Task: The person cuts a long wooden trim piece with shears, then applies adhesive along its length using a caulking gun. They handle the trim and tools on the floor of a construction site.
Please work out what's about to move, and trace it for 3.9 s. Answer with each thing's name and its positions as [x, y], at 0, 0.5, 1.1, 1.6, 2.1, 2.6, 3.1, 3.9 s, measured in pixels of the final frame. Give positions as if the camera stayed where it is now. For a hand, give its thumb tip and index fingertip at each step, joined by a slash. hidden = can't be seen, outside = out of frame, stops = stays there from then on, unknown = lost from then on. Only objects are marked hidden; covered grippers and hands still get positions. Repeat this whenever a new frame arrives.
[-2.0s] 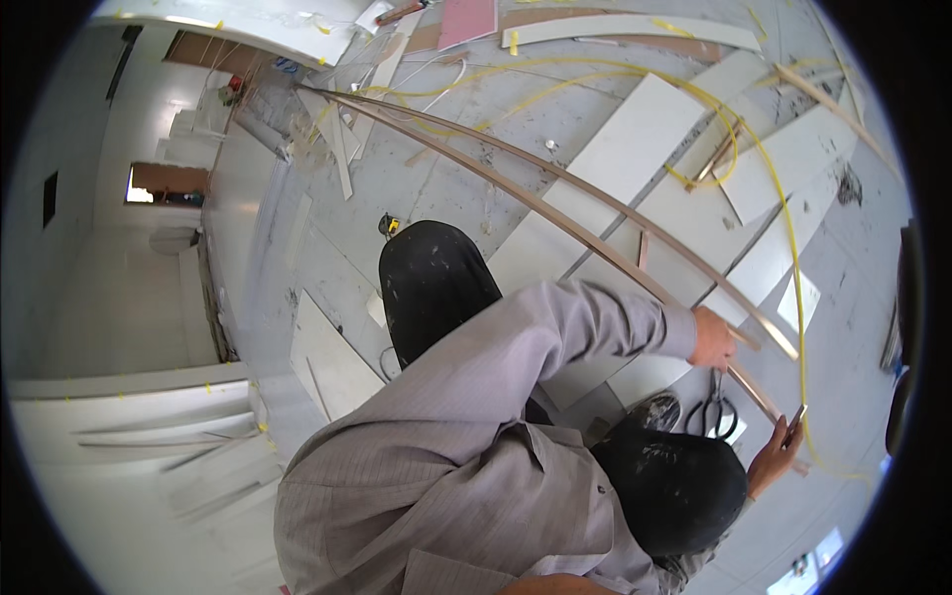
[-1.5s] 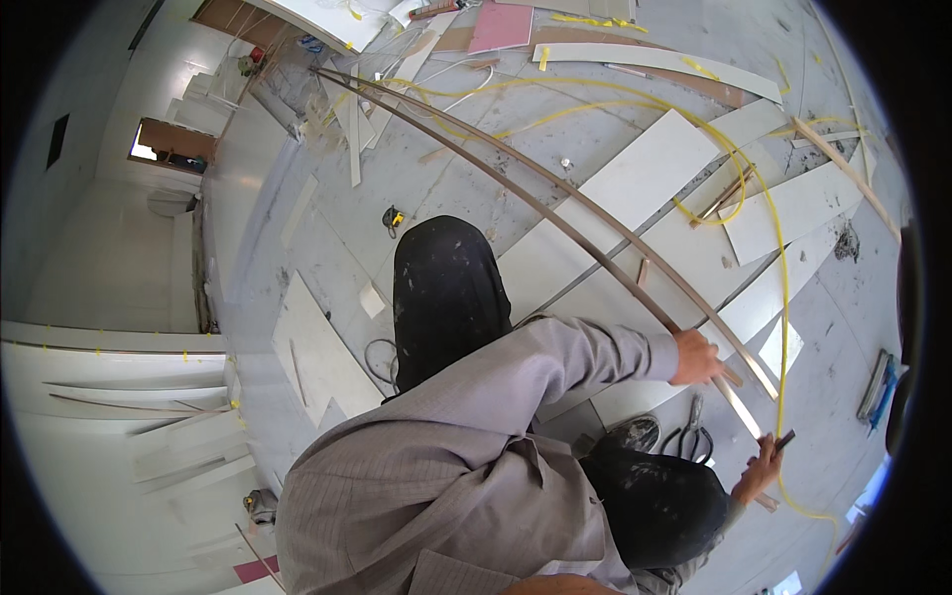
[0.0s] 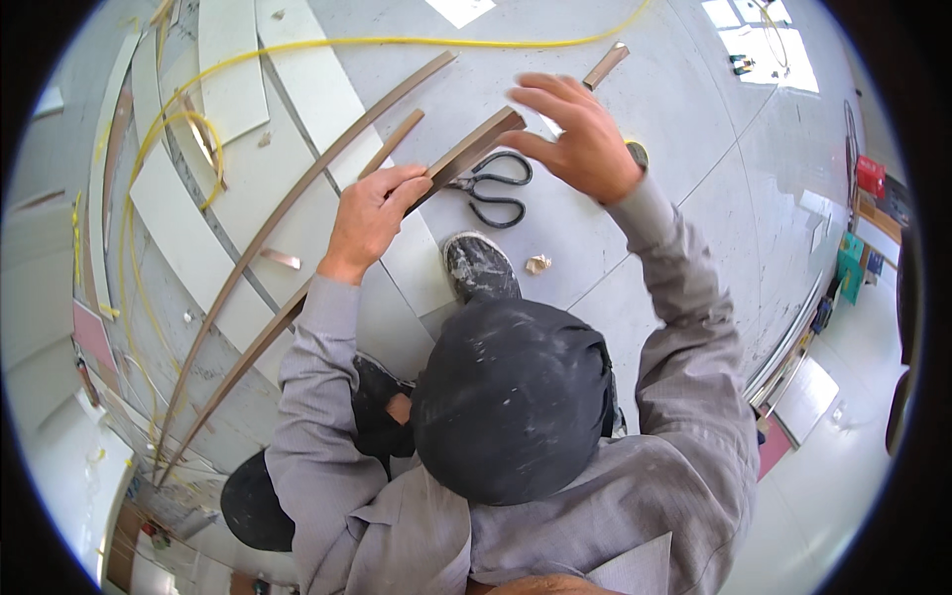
long bronze trim strip: [283, 317] [256, 330] [240, 282] [236, 335] [242, 330] [246, 328] [247, 333] [267, 326]
black-handled shears: [483, 186] [474, 187] [483, 196] [493, 240] [484, 227] [485, 225] [486, 228] [498, 229]
left hand: [422, 183]/[420, 175] [387, 169]/[386, 164] [367, 154]/[375, 162] [419, 134]/[421, 142] [429, 134]/[434, 145] [432, 137]/[432, 148] [435, 143]/[433, 152] [443, 173]/[441, 177]
right hand: [513, 132]/[513, 94] [488, 220]/[485, 212] [504, 211]/[504, 200] [475, 265]/[493, 263] [460, 240]/[486, 250] [459, 239]/[489, 250] [459, 240]/[484, 252] [477, 247]/[505, 256]

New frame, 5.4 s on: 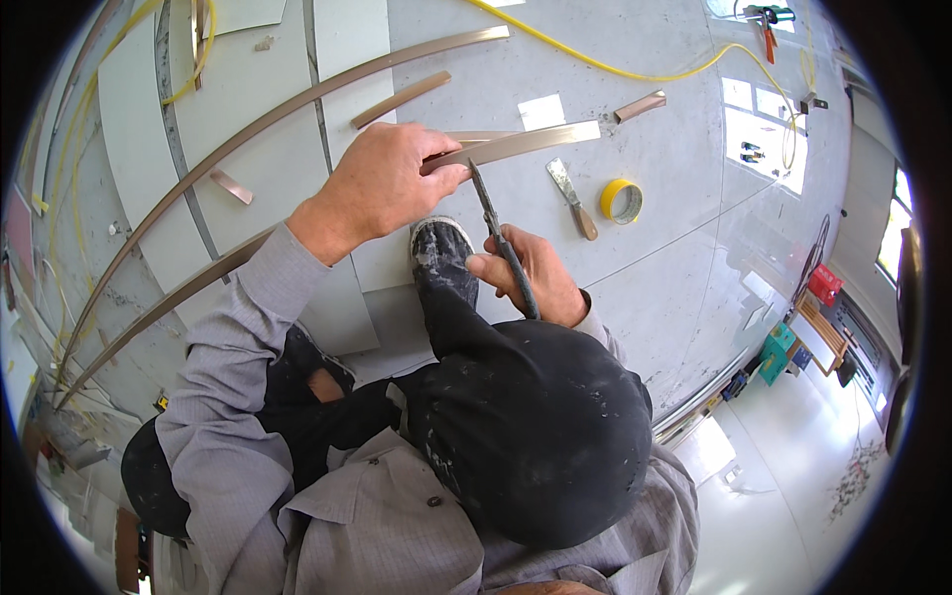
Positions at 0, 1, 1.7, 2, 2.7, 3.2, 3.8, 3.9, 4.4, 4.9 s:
long bronze trim strip: [231, 260] [235, 256] [231, 261] [230, 257] [186, 284] [145, 336] [149, 299] [148, 288] [170, 288] [162, 302]
black-handled shears: [500, 241] [502, 237] [505, 235] [506, 237] [655, 145] [560, 135] [506, 225] [517, 236] [519, 227] [502, 227]
left hand: [459, 173]/[455, 152] [459, 171]/[461, 152] [460, 169]/[469, 146] [448, 160]/[468, 132] [443, 157]/[444, 148] [440, 177]/[443, 171] [431, 122]/[425, 113] [427, 117]/[422, 108] [447, 130]/[439, 126] [444, 130]/[438, 130]
right hand: [467, 260]/[489, 268] [468, 246]/[488, 263] [491, 249]/[507, 258] [488, 245]/[503, 258] [614, 112]/[600, 119] [533, 101]/[521, 116] [449, 256]/[458, 231] [463, 260]/[466, 235] [454, 236]/[463, 231] [454, 226]/[465, 235]

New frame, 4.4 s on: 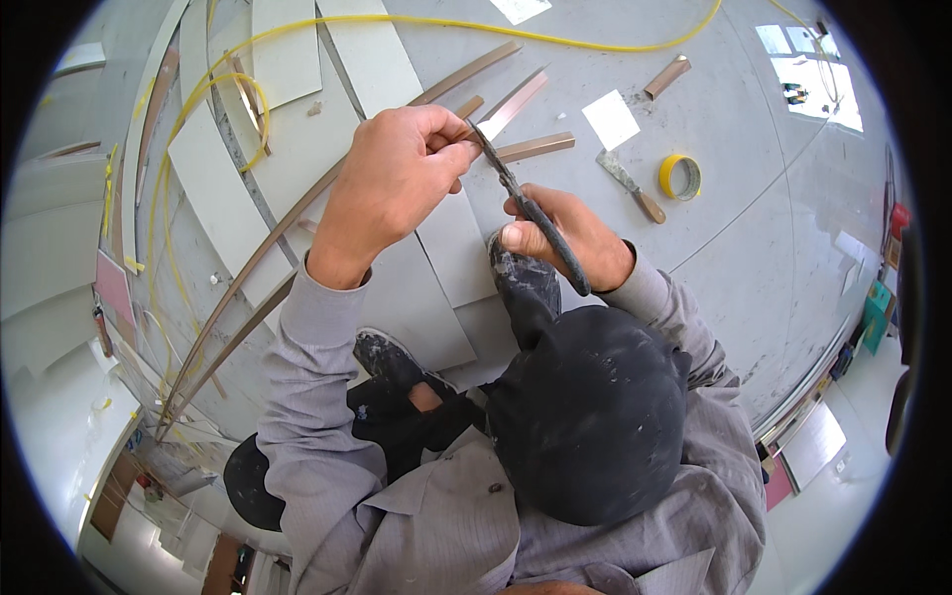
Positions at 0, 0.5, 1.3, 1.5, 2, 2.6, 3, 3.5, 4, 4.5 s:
long bronze trim strip: [268, 306] [261, 317] [253, 300] [268, 305] [264, 335] [296, 288] [209, 495] [162, 546] [128, 494] [136, 496]
black-handled shears: [528, 208] [527, 215] [528, 207] [545, 211] [547, 218] [549, 228] [549, 228] [549, 228] hidden hidden
shiny flat trim offcut: [513, 103] [512, 107] outside outside outside outside outside hidden hidden hidden
left hand: [473, 147]/[470, 146] [470, 148]/[469, 149] [450, 133]/[463, 136] [473, 138]/[469, 155] [511, 173]/[516, 123] [150, 415]/[168, 416] [170, 461]/[173, 457] [136, 548]/[140, 544] [166, 570]/[161, 545] [324, 558]/[330, 551]
right hand: [497, 234]/[519, 234] [507, 229]/[522, 237] [531, 228]/[545, 220] [544, 226]/[557, 216] [412, 134]/[406, 122] unknown

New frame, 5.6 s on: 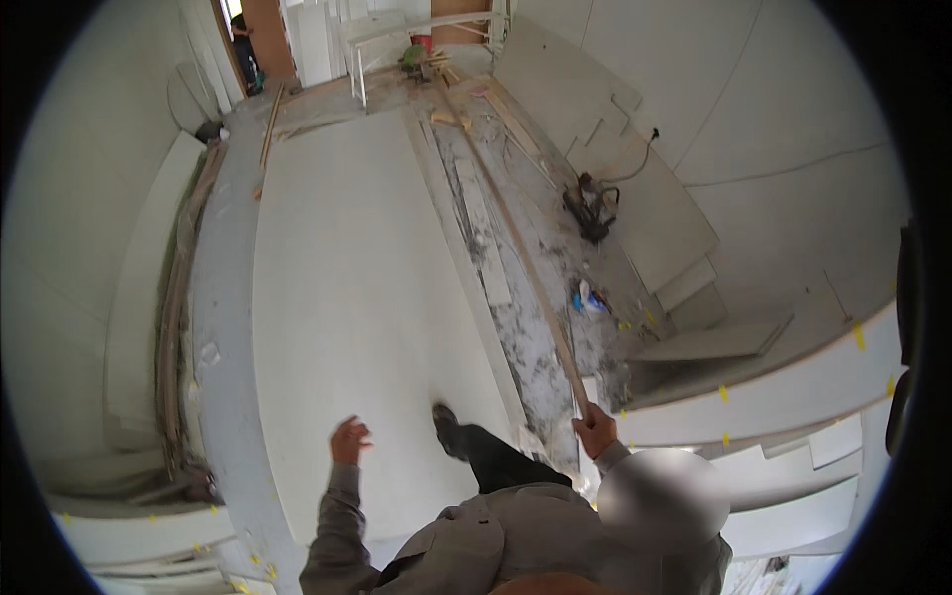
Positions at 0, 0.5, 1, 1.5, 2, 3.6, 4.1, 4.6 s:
long bronze trim strip: [524, 253] [305, 124] [326, 104] [348, 35] outside outside outside outside
left hand: [359, 426]/[356, 415] [357, 177]/[362, 165] [340, 91]/[345, 79] [322, 23]/[323, 17] outside [489, 4]/[489, 3] [506, 4]/[508, 5] [513, 5]/[516, 4]
right hand: [575, 424]/[583, 410] [422, 259]/[424, 237] [401, 124]/[399, 111] [377, 57]/[378, 48] [414, 40]/[421, 36] unknown

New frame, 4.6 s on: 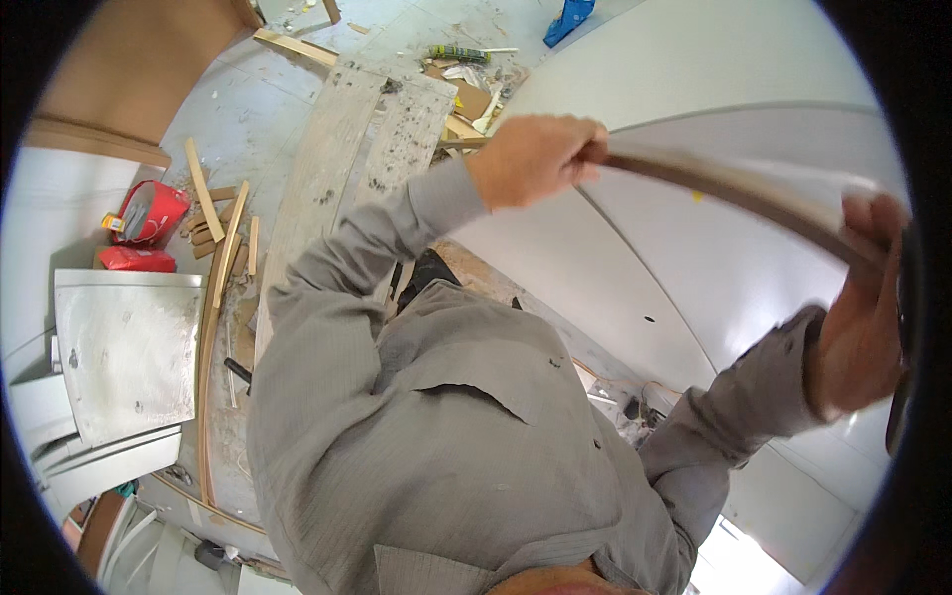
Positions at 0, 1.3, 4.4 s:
long bronze trim strip: [721, 181] hidden [662, 136]
left hand: [598, 176]/[605, 146] [539, 158]/[537, 148] [613, 177]/[626, 141]
right hand: [883, 278]/[895, 223] [753, 91]/[777, 64] unknown

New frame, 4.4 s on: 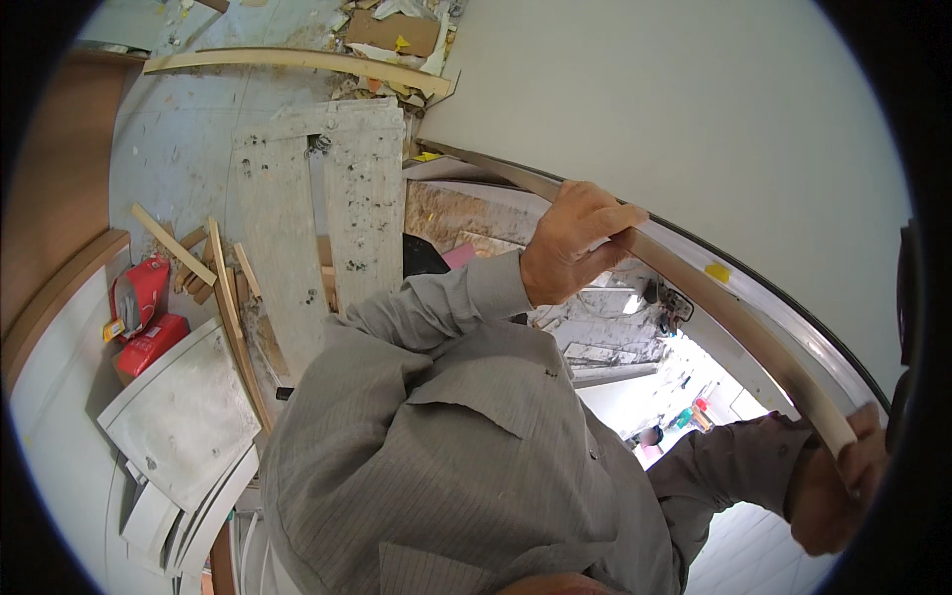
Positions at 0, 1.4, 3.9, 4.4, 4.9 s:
long bronze trim strip: [692, 283] hidden [627, 370] [633, 387] [667, 426]
left hand: [622, 245]/[643, 218] [622, 164]/[621, 149] [546, 286]/[582, 280] [604, 366]/[637, 368] [655, 418]/[674, 420]

